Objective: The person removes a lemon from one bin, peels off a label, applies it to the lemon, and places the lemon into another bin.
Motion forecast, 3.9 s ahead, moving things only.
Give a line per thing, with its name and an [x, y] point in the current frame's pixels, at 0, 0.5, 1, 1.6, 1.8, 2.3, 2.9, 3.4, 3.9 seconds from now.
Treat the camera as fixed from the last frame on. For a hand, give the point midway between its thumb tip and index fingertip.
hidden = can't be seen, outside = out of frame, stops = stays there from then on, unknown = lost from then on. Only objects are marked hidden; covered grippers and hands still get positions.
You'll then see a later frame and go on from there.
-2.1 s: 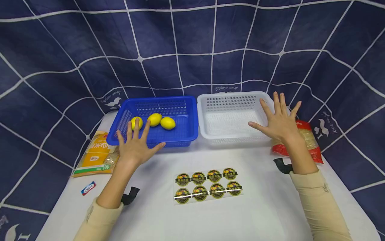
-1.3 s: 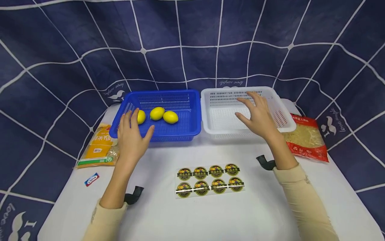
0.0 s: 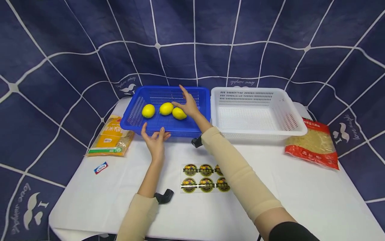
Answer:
yellow lemon: [179, 113] [179, 113] [178, 114] [177, 106] [180, 102] [204, 115] [214, 153] stops
right hand: [173, 93] [171, 108] [172, 113] [171, 104] [173, 100] [198, 115] [209, 154] stops

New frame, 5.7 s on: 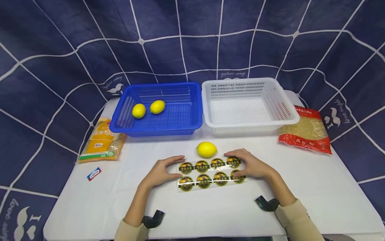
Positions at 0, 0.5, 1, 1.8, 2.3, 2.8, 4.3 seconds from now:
right hand: [228, 167] [227, 167] [226, 169] [228, 165] [229, 163] [227, 163] [185, 160]

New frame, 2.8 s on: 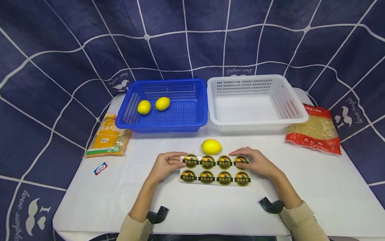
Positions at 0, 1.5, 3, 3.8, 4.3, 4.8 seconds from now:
round black and gold label: [191, 161] [192, 162] [204, 149] [216, 145] stops
left hand: [183, 161] [184, 163] [183, 162] [206, 144] [211, 147] [211, 148]
right hand: [232, 162] [190, 157] [206, 145] [218, 141] [216, 143] [214, 143]

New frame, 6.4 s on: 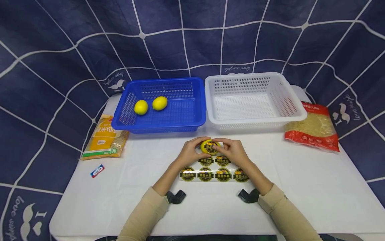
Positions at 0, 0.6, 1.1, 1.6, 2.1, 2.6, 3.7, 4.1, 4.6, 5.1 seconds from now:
right hand: [211, 146] [210, 148] [210, 149] [210, 148] [210, 147] [213, 145] [211, 144] [211, 145] [255, 118] [280, 114]

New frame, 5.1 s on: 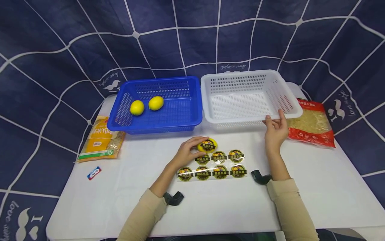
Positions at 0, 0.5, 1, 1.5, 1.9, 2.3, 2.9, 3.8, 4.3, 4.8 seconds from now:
yellow lemon: [207, 145] [216, 121] [240, 81] [234, 99] [234, 103] [236, 103] [249, 101] [245, 102] stops
round black and gold label: [208, 145] [216, 121] [243, 81] [237, 97] [237, 101] [239, 101] [252, 99] [248, 100] stops
left hand: [206, 147] [214, 122] [239, 81] [235, 97] [235, 101] [237, 101] [246, 98] [163, 92] [123, 124] [137, 126]
right hand: [275, 112] [274, 113] [274, 113] [274, 113] [274, 113] [273, 114] [273, 114] [273, 113] [249, 120] [192, 98]

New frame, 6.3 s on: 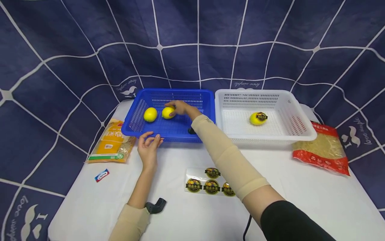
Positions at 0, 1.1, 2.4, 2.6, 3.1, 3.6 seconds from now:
yellow lemon: [168, 112] [169, 115] [214, 130] [225, 146] [221, 160] [220, 159]
right hand: [164, 109] [163, 114] [212, 129] [222, 146] [218, 160] [217, 159]

